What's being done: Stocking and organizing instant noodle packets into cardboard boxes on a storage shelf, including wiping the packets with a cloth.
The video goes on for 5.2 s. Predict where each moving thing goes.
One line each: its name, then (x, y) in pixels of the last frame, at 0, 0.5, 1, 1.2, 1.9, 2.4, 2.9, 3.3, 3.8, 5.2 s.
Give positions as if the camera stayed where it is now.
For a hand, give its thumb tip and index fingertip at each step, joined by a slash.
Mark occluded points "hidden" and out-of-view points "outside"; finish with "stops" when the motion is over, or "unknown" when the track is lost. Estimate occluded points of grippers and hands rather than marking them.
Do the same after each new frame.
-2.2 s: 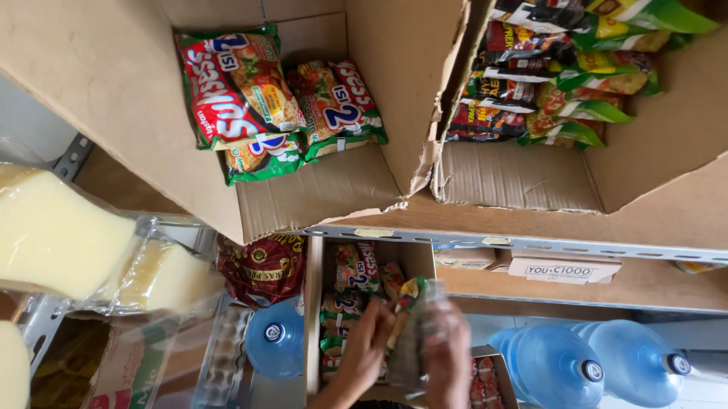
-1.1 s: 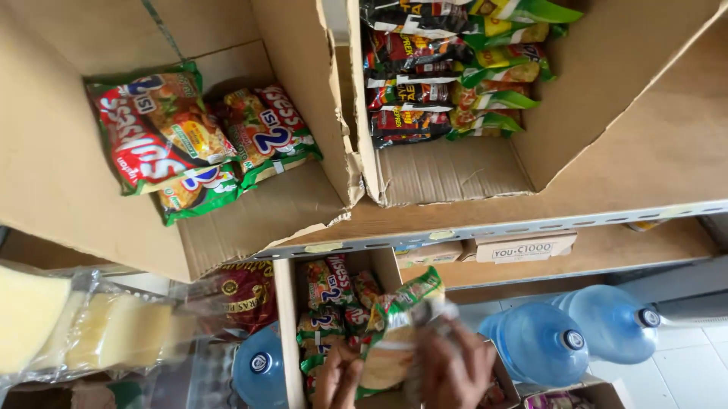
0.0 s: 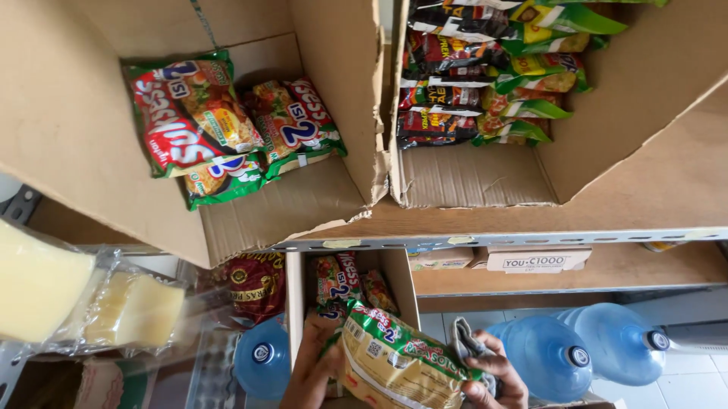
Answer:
grey checked cloth: (470, 352) (480, 364) (470, 372) (448, 383) (487, 350) (457, 330) (443, 356) (397, 351) (431, 338) (386, 359)
red and green Sukses noodle packet: (398, 364) (401, 369) (405, 367) (397, 361) (399, 336) (388, 331) (400, 349) (401, 331) (401, 349) (373, 326)
left hand: (336, 336)/(334, 326) (333, 341)/(331, 347) (329, 323)/(375, 326) (332, 310)/(406, 333) (366, 331)/(380, 325) (375, 344)/(372, 318) (402, 379)/(377, 319) (398, 377)/(381, 321) (403, 390)/(395, 336) (327, 328)/(358, 322)
right hand: (469, 385)/(471, 363) (470, 389)/(486, 384) outside/(481, 404) (466, 403)/(467, 382) (470, 348)/(521, 329) (452, 338)/(480, 320) (440, 338)/(447, 314) (401, 379)/(398, 365) (437, 374)/(427, 343) (390, 368)/(380, 355)

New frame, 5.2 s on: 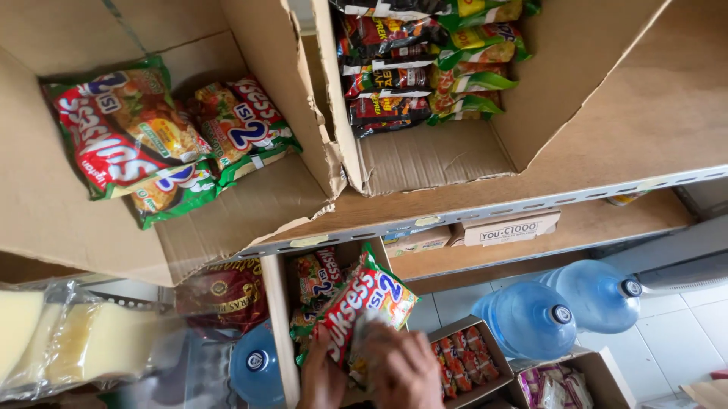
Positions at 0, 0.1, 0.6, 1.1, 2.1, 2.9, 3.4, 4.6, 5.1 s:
grey checked cloth: (373, 347) (419, 335) (434, 322) (451, 308) (406, 325) (350, 346) (330, 334) (423, 306) (428, 327)
red and green Sukses noodle packet: (362, 316) (362, 318) (411, 342) (381, 339) (371, 337) (374, 318) (368, 314) hidden (338, 346)
left hand: (316, 324)/(347, 314) (312, 329)/(332, 312) (290, 337)/(334, 316) (347, 320)/(345, 315) (353, 383)/(355, 362) (353, 383)/(353, 363) (340, 351)/(359, 344) unknown
right hand: (378, 355)/(367, 343) (424, 332)/(418, 312) (427, 371)/(427, 334) (412, 311)/(436, 261) (412, 318)/(413, 289) (358, 353)/(353, 331) (352, 346)/(347, 328) (431, 316)/(426, 296) (412, 338)/(403, 329)

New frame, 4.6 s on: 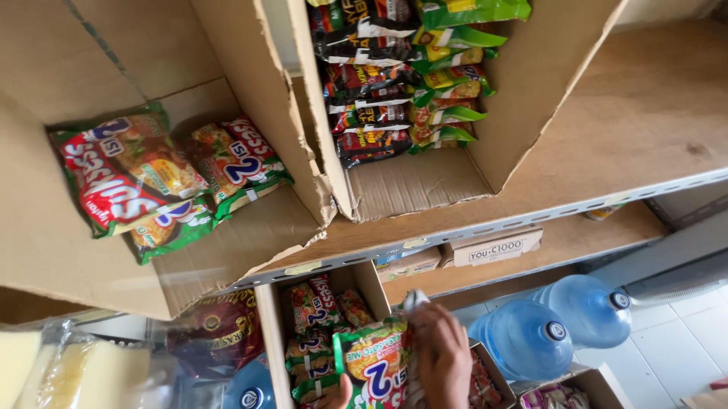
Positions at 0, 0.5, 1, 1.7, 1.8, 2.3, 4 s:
grey checked cloth: (414, 324) (420, 345) (426, 368) (365, 377) (404, 338) (374, 343) (428, 355)
red and green Sukses noodle packet: hidden (334, 372) (345, 372) (368, 345) (364, 352) (367, 338) (360, 340)
right hand: (422, 334)/(416, 315) (407, 359)/(398, 351) (404, 368)/(404, 356) (384, 396)/(376, 380) (383, 370)/(384, 343) (382, 357)/(377, 334) (412, 371)/(417, 346)

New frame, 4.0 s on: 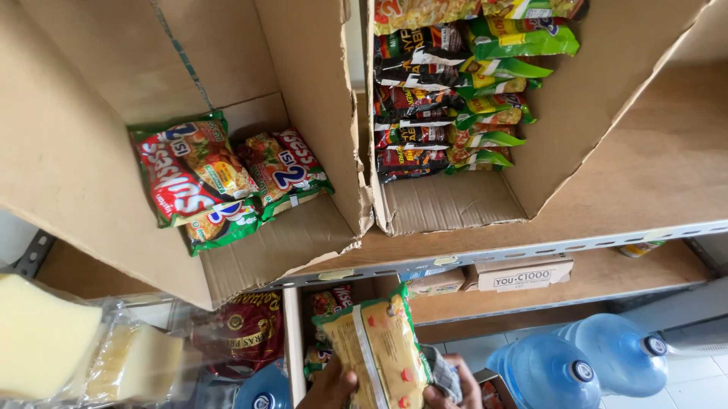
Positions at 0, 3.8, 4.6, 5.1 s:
red and green Sukses noodle packet: (375, 352) (264, 143) (262, 135) (261, 145)

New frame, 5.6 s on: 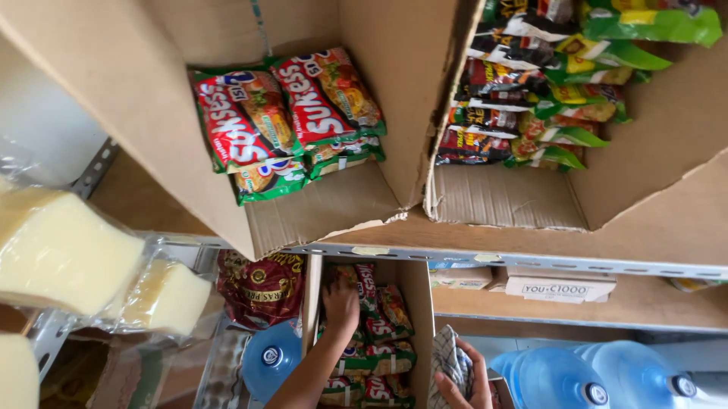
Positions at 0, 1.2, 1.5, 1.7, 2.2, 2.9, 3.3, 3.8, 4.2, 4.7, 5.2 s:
grey checked cloth: (449, 364) (443, 351) (387, 375) (453, 353) (458, 372) (465, 399) (404, 406) (416, 354) (387, 381) (371, 399) (399, 353)
pair of red and green Sukses noodle packets: (355, 284) (408, 361) (394, 342) (401, 360) (390, 364) (416, 358) (394, 355) (390, 344) (396, 331) (373, 325) (408, 329)
left hand: (351, 295)/(349, 287) (389, 358)/(381, 366) (368, 342)/(361, 357) (368, 347)/(362, 353) (342, 341)/(358, 330) (348, 325)/(356, 322) (375, 330)/(412, 349) (379, 335)/(384, 319) (367, 341)/(379, 323) (347, 331)/(366, 316) (414, 376)/(405, 322)
right hand: (440, 374)/(458, 342) (435, 356)/(443, 339) (397, 394)/(397, 385) (447, 361)/(451, 345) (461, 361)/(447, 347) (439, 388)/(448, 379) outside/(420, 400) (425, 381)/(428, 342) (403, 404)/(399, 380) outside/(390, 390) (403, 377)/(404, 349)

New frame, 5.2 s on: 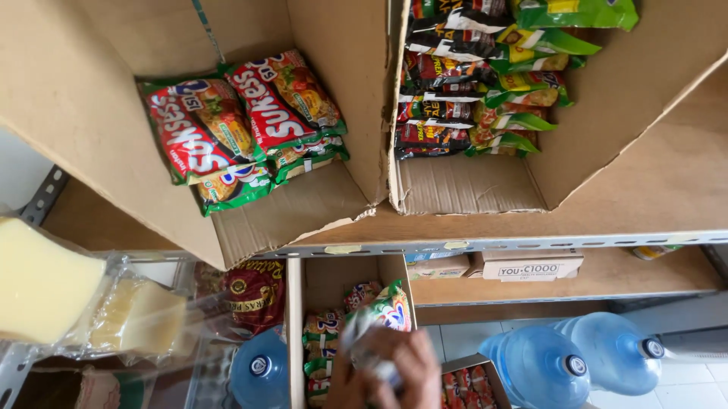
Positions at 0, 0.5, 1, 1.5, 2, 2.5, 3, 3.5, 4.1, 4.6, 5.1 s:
grey checked cloth: (370, 341) (389, 342) (415, 349) (448, 350) (391, 357) (398, 364) (394, 370) (387, 361) (447, 328) (457, 358) (514, 339)
pair of red and green Sukses noodle packets: (381, 318) (378, 320) (348, 341) (389, 350) (393, 336) (393, 329) (400, 337) (402, 336) (380, 352) (376, 364) (419, 386)
left hand: (390, 362)/(377, 312) (372, 354)/(361, 318) (327, 355)/(333, 326) (315, 348)/(337, 313) (345, 328)/(375, 318) (354, 341)/(371, 333) (391, 390)/(382, 330) (384, 353)/(389, 336) (364, 383)/(361, 316) (331, 374)/(353, 305) (394, 372)/(401, 346)
right hand: (376, 364)/(374, 336) (393, 354)/(400, 329) (417, 352)/(422, 331) (422, 361)/(432, 322) (426, 353)/(451, 338) (397, 380)/(401, 361) (391, 394)/(396, 367) (391, 381)/(392, 363) (440, 335)/(444, 319) (440, 357)/(442, 339) (423, 346)/(413, 327)

